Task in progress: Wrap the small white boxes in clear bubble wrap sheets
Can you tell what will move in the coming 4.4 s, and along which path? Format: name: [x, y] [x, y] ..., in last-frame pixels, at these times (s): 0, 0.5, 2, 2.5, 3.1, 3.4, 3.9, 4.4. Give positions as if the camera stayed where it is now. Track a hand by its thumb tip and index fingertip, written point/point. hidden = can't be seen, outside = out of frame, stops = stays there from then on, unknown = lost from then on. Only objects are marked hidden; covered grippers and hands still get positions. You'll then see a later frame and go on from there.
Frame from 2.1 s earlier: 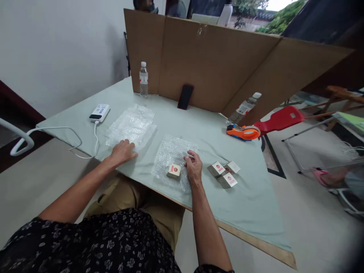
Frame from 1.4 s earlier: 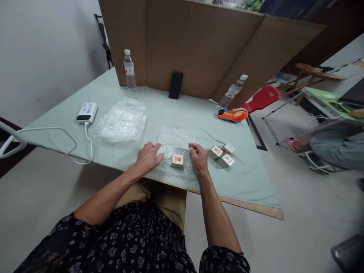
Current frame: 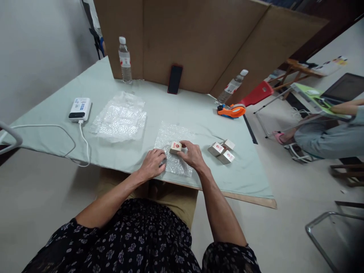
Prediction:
small white box with red logo: [176, 148] [176, 148] [177, 153] [169, 151] [166, 151] [169, 150] [175, 152] [178, 154]
clear bubble wrap sheet: [175, 149] [178, 150] [181, 142] [179, 141] [175, 144] [178, 143] [183, 145] [186, 147]
left hand: [164, 163]/[167, 159] [163, 167]/[165, 168] [176, 147]/[175, 149] [161, 147]/[163, 142] [162, 147]/[158, 146] [170, 145]/[168, 144] [174, 149]/[176, 148] [175, 150]/[177, 150]
right hand: [178, 152]/[179, 144] [179, 153]/[179, 145] [191, 149]/[187, 148] [174, 154]/[172, 150] [174, 153]/[172, 151] [173, 153]/[172, 150] [188, 154]/[188, 149] [188, 152]/[196, 147]

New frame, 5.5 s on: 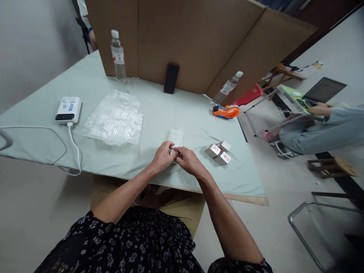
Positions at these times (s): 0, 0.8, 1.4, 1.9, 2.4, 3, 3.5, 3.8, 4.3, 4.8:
clear bubble wrap sheet: [176, 144] [176, 145] [177, 146] [177, 153] [175, 155] [172, 157] [171, 157] [171, 158] [171, 156] [169, 153]
left hand: [175, 152]/[174, 146] [175, 156]/[181, 148] [175, 157]/[181, 153] [173, 155]/[172, 139] [172, 154]/[173, 150] [170, 159]/[170, 143] [172, 157]/[171, 142] [172, 155]/[170, 142] [169, 154]/[168, 142] [168, 152]/[167, 141]
right hand: [177, 158]/[171, 152] [176, 142]/[180, 144] [175, 139]/[179, 142] [178, 149]/[176, 148] [175, 160]/[175, 152] [182, 150]/[178, 153] [176, 150]/[175, 149] [176, 147]/[175, 148] [173, 152]/[169, 152] [173, 154]/[170, 153]

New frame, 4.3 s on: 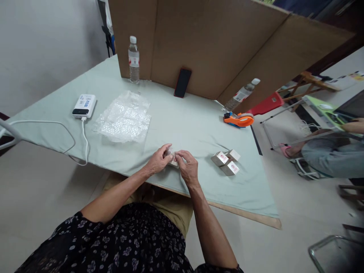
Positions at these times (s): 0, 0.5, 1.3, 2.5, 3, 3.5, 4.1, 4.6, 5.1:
small white box with red logo: [173, 160] [172, 157] [200, 143] [214, 137] stops
small white box with red logo: [220, 159] [220, 159] hidden [198, 155] [173, 160] [169, 158] [171, 158] [172, 162] [171, 162]
clear bubble wrap sheet: [173, 159] [172, 156] [199, 143] [213, 137] stops
clear bubble wrap sheet: [125, 121] [125, 121] [125, 121] [167, 155] [167, 156] [168, 158] [170, 152] [174, 155] [174, 153]
left hand: [172, 156]/[172, 145] [171, 154]/[171, 143] [169, 158]/[170, 146] [170, 179]/[171, 181] [164, 175]/[167, 176] [159, 177]/[163, 178] [163, 156]/[165, 158] [169, 154]/[169, 156] [169, 156]/[169, 158]
right hand: [176, 155]/[173, 155] [176, 157]/[173, 156] [199, 145]/[199, 138] [195, 160]/[201, 150] [172, 164]/[172, 156] [168, 163]/[167, 154] [178, 167]/[178, 154] [178, 160]/[180, 163] [175, 166]/[170, 162]

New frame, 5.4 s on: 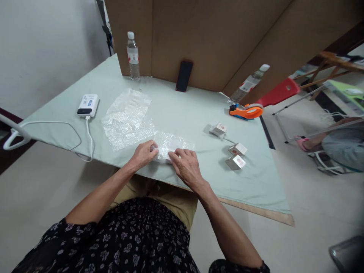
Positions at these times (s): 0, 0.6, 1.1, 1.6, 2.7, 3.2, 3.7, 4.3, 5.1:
small white box with red logo: [163, 155] [162, 157] [169, 157] [175, 159] [178, 158] stops
clear bubble wrap sheet: [172, 148] [172, 149] [179, 147] [183, 154] [178, 150] [175, 147] [175, 150] [176, 149] [178, 150]
left hand: [158, 150]/[158, 148] [158, 151]/[153, 153] [169, 155]/[173, 154] [169, 159]/[174, 159] [172, 159]/[174, 159] [173, 159]/[175, 152] [173, 156]/[173, 151] [173, 156]/[177, 149] [173, 155]/[180, 154]
right hand: [171, 159]/[169, 156] [168, 159]/[170, 157] [173, 162]/[172, 160] [192, 165]/[199, 159] [180, 151]/[181, 153] [176, 159]/[172, 155] [184, 156]/[182, 149] [183, 149]/[180, 148] [175, 140]/[179, 144]

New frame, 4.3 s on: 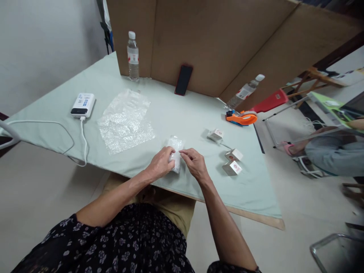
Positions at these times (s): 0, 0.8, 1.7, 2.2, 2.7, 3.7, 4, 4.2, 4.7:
small white box with red logo: [175, 161] [175, 161] [171, 164] [170, 161] [170, 162] [166, 161] [170, 161] [177, 159] [213, 148]
clear bubble wrap sheet: [175, 154] [176, 155] [171, 162] [170, 159] [170, 161] [166, 160] [170, 160] [177, 158] [212, 147]
left hand: [172, 161]/[176, 154] [172, 160]/[179, 159] [167, 160]/[172, 156] [170, 163]/[173, 153] [171, 162]/[174, 154] [164, 167]/[171, 154] [166, 166]/[171, 153] [175, 162]/[176, 158] [183, 163]/[184, 154]
right hand: [182, 154]/[178, 153] [174, 144]/[178, 149] [173, 169]/[171, 155] [172, 161]/[170, 160] [175, 150]/[174, 152] [170, 168]/[166, 163] [172, 171]/[178, 153] [177, 166]/[182, 149] [211, 146]/[218, 142]

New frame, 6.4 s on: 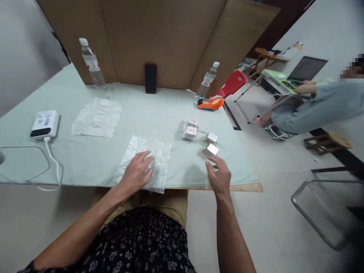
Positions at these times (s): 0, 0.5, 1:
small white box with red logo: [211, 151] [194, 149] [152, 154]
clear bubble wrap sheet: [145, 163] [150, 156] [149, 157]
left hand: [152, 167]/[156, 159] [154, 165]/[153, 156] [145, 178]/[145, 164]
right hand: [207, 161]/[206, 157] [193, 152]/[198, 144] [152, 157]/[151, 148]

